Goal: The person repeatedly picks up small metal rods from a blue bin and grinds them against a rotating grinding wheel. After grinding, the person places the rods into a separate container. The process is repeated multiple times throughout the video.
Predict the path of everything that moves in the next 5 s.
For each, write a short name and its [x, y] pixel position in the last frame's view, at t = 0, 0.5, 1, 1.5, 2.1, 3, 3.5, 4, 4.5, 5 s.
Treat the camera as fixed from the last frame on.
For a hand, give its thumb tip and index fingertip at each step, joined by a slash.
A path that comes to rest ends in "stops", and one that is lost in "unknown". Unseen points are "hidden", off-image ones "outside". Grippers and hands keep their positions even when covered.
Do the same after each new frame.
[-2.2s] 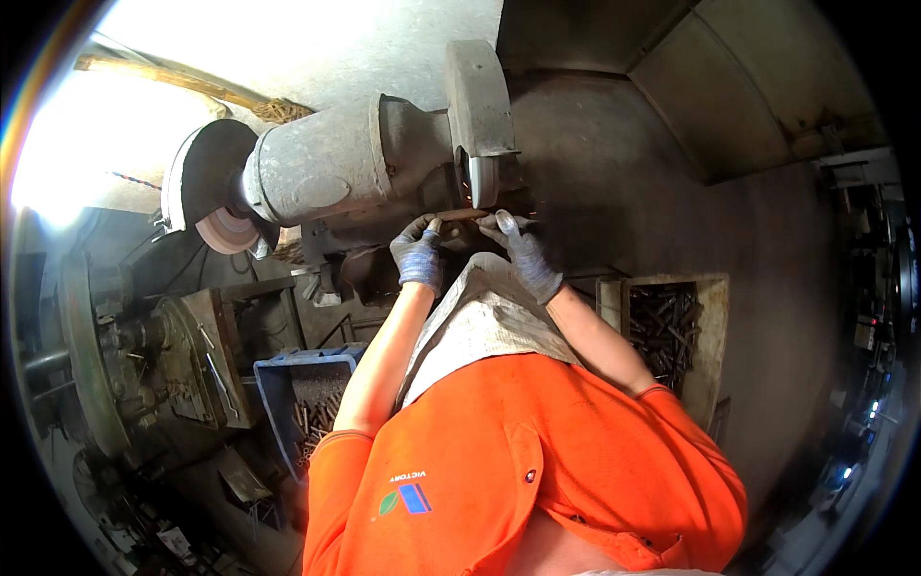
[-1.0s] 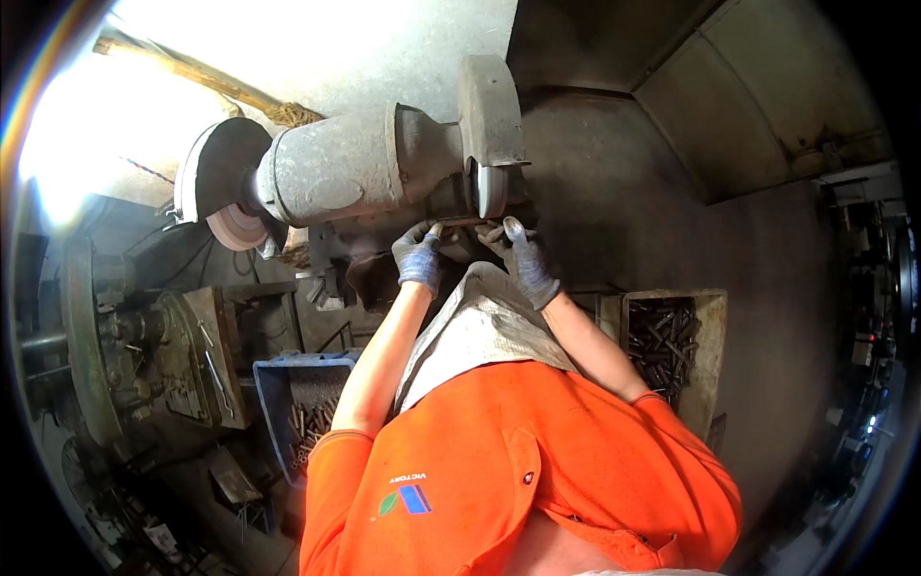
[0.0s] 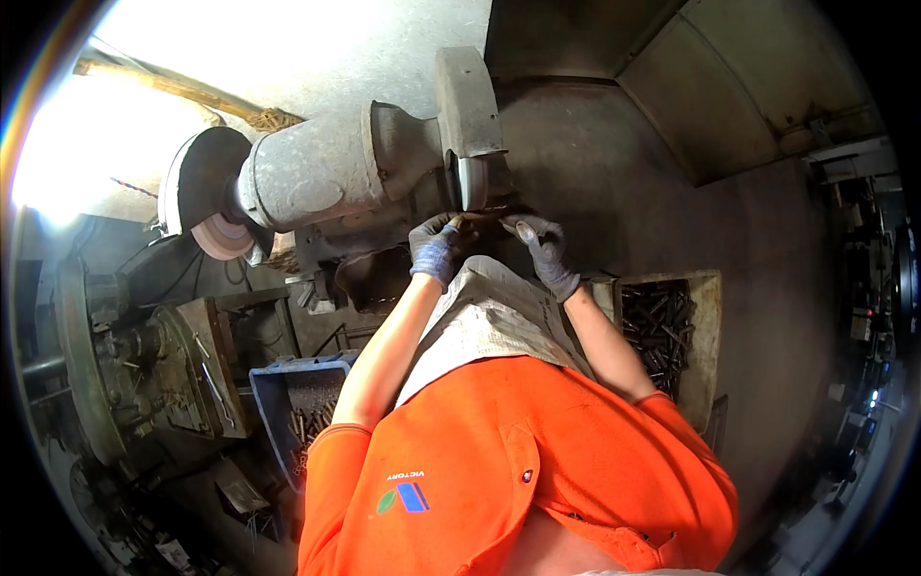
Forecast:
small metal rod with holes: [484, 216] [452, 216] [465, 236] [477, 228] [482, 216] [471, 215] [457, 225] [505, 243] [592, 283] hidden
left hand: [459, 218]/[462, 217] [432, 217]/[434, 217] [431, 229]/[436, 236] [450, 235]/[452, 228] [458, 220]/[460, 220] [449, 216]/[450, 218] [429, 237]/[428, 229] [469, 251]/[469, 238] [483, 259]/[486, 255] [372, 284]/[375, 290]
right hand: [517, 227]/[508, 223] [490, 223]/[480, 223] [493, 270]/[493, 254] [510, 251]/[503, 235] [511, 225]/[503, 223] [508, 212]/[494, 218] [488, 249]/[485, 236] [518, 299]/[536, 258] [581, 328]/[609, 301] [664, 360]/[673, 369]

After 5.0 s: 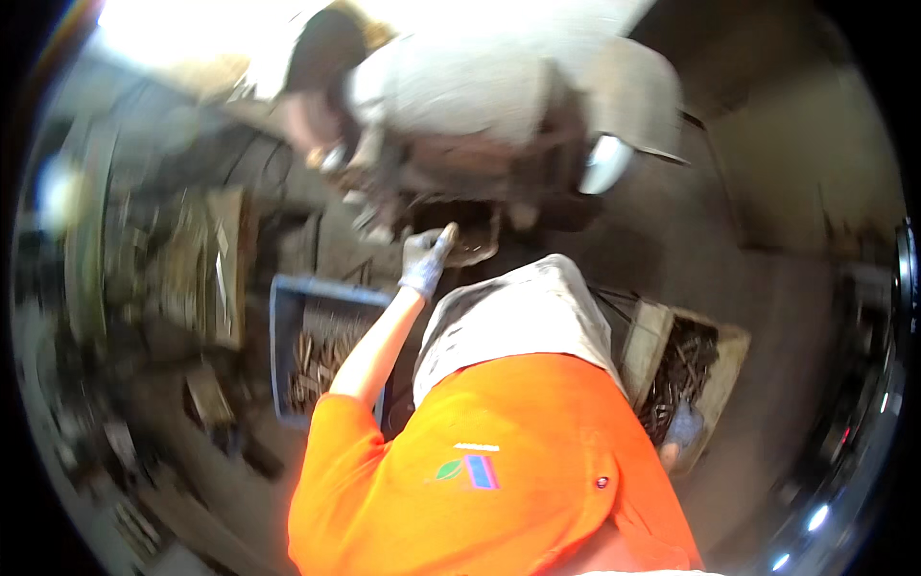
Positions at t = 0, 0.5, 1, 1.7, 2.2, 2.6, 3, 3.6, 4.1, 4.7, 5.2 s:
small metal rod with holes: hidden hidden hidden [347, 326] [554, 241] [579, 221] [588, 207] [573, 198] [594, 205] [558, 193] [582, 210]
left hand: [456, 230]/[451, 237] [345, 338]/[342, 336] [363, 350]/[362, 346] [342, 331]/[342, 325] [536, 243]/[537, 237] [549, 223]/[546, 219] [565, 206]/[567, 202] [552, 196]/[553, 191] [566, 198]/[567, 197] [535, 194]/[533, 188] [551, 210]/[552, 205]
right hand: [684, 394]/[686, 405] [687, 280]/[689, 302] [671, 285]/[673, 284] [652, 282]/[652, 277] [556, 278]/[563, 254] [606, 246]/[605, 237] [622, 231]/[608, 225] [609, 213]/[594, 210] [635, 211]/[620, 209] [599, 211]/[582, 206] [601, 245]/[607, 225]

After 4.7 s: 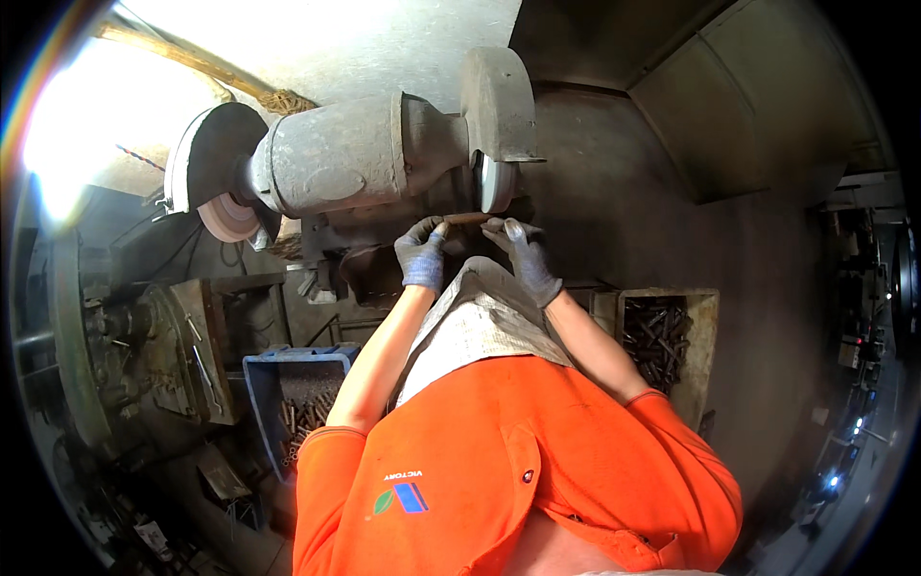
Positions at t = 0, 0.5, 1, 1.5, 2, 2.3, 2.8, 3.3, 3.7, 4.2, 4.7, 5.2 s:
small metal rod with holes: [466, 217] [489, 229] [499, 217] [463, 217] [479, 244] [492, 235] [492, 221] [472, 218] [496, 217] [463, 216] [503, 246] [567, 266]
left hand: [446, 224]/[444, 219] [461, 237]/[462, 231] [472, 218]/[475, 216] [442, 221]/[443, 218] [444, 247]/[448, 246] [463, 243]/[465, 238] [470, 230]/[471, 224] [451, 221]/[451, 217] [471, 221]/[472, 219] [443, 220]/[443, 218] [475, 259]/[475, 247] [469, 257]/[471, 250]
right hand: [508, 225]/[493, 224] [514, 259]/[515, 237] [522, 230]/[519, 228] [500, 230]/[489, 224] [499, 288]/[502, 266] [512, 275]/[515, 256] [524, 242]/[520, 230] [506, 233]/[498, 225] [519, 229]/[515, 230] [497, 228]/[488, 222] [523, 284]/[527, 272] [581, 300]/[590, 284]

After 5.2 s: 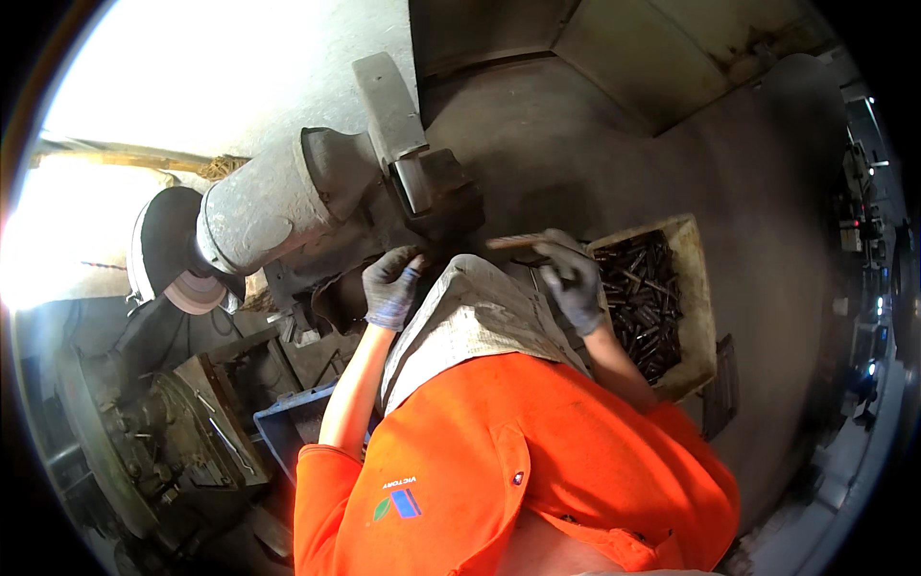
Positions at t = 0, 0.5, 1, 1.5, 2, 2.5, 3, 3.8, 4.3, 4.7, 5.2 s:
small metal rod with holes: hidden hidden hidden hidden [315, 415] [398, 272] [430, 230] [416, 221] [442, 213] [417, 219] [418, 234]
left hand: [421, 261]/[422, 253] [336, 349]/[340, 344] [343, 453]/[338, 453] [359, 428]/[353, 428] [312, 430]/[310, 429] [376, 287]/[378, 285] [407, 248]/[405, 242] [394, 231]/[395, 228] [417, 220]/[418, 220] [399, 227]/[399, 229] [397, 253]/[396, 246]
right hand: [541, 269]/[545, 251] [661, 264]/[657, 263] [595, 205]/[598, 206] [585, 219]/[587, 221] [579, 210]/[578, 209] [428, 309]/[426, 275] [456, 244]/[454, 230] [448, 220]/[440, 223] [473, 205]/[462, 218] [450, 211]/[443, 226] [457, 245]/[447, 236]

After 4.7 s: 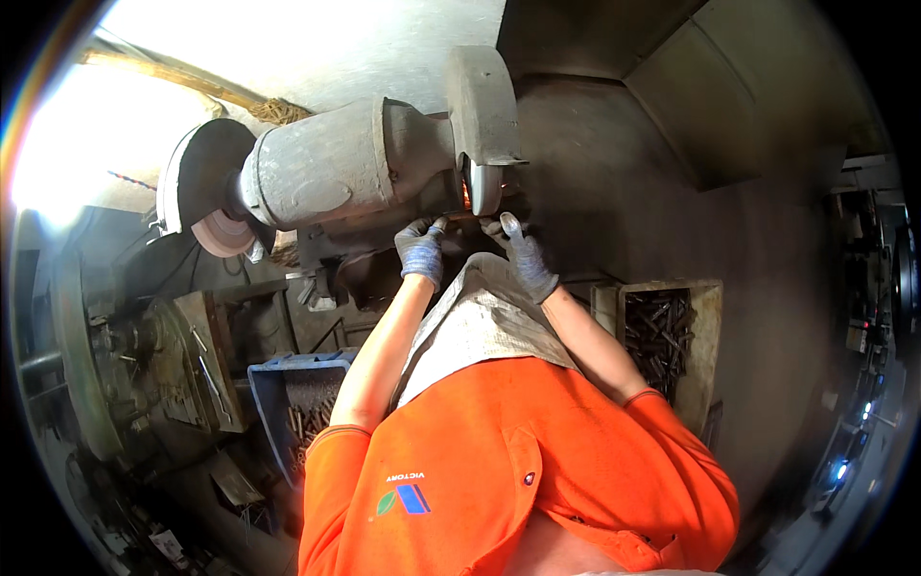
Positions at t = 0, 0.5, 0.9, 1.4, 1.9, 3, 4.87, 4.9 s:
small metal rod with holes: [466, 217] [467, 234] [476, 230] [491, 217] [471, 220] [476, 245] [484, 218] [490, 217]
left hand: [446, 219]/[445, 221] [440, 246]/[440, 239] [447, 239]/[450, 233] [466, 217]/[466, 219] [450, 220]/[453, 224] [443, 252]/[449, 251] [459, 218]/[459, 219] [463, 217]/[462, 219]
right hand: [503, 219]/[490, 231] [504, 256]/[497, 244] [507, 260]/[503, 239] [525, 222]/[509, 225] [508, 227]/[497, 229] [505, 283]/[503, 263] [514, 232]/[505, 228] [516, 231]/[507, 227]

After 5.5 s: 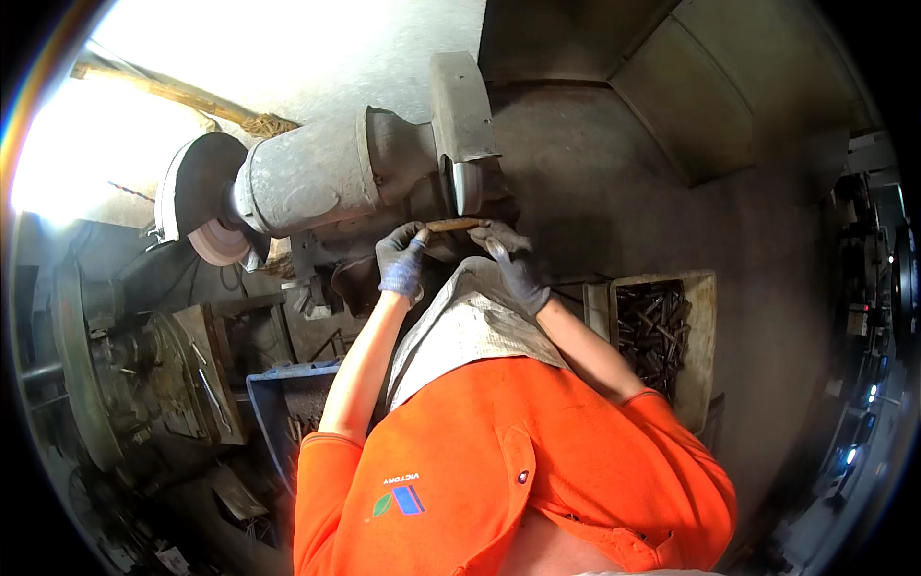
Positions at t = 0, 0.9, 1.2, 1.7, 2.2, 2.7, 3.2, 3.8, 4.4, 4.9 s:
small metal rod with holes: [453, 225] [592, 280] [663, 363] hidden hidden hidden hidden hidden hidden hidden
small metal rod with holes: hidden hidden hidden hidden hidden hidden hidden hidden [400, 300] [457, 292]
left hand: [428, 233]/[428, 228] [472, 268]/[468, 262] [455, 289]/[453, 286] [451, 283]/[451, 280] [322, 364]/[333, 367] [339, 425]/[333, 426] [344, 429]/[344, 426] [350, 416]/[346, 411] [366, 305]/[382, 298] [446, 279]/[452, 283]
right hand: [485, 244]/[478, 230] [582, 321]/[608, 296] [644, 364]/[651, 369] [533, 306]/[538, 294] [512, 313]/[508, 312] [505, 301]/[508, 300] [520, 306]/[523, 304] [529, 292]/[530, 290] [448, 333]/[440, 297] [485, 318]/[480, 308]

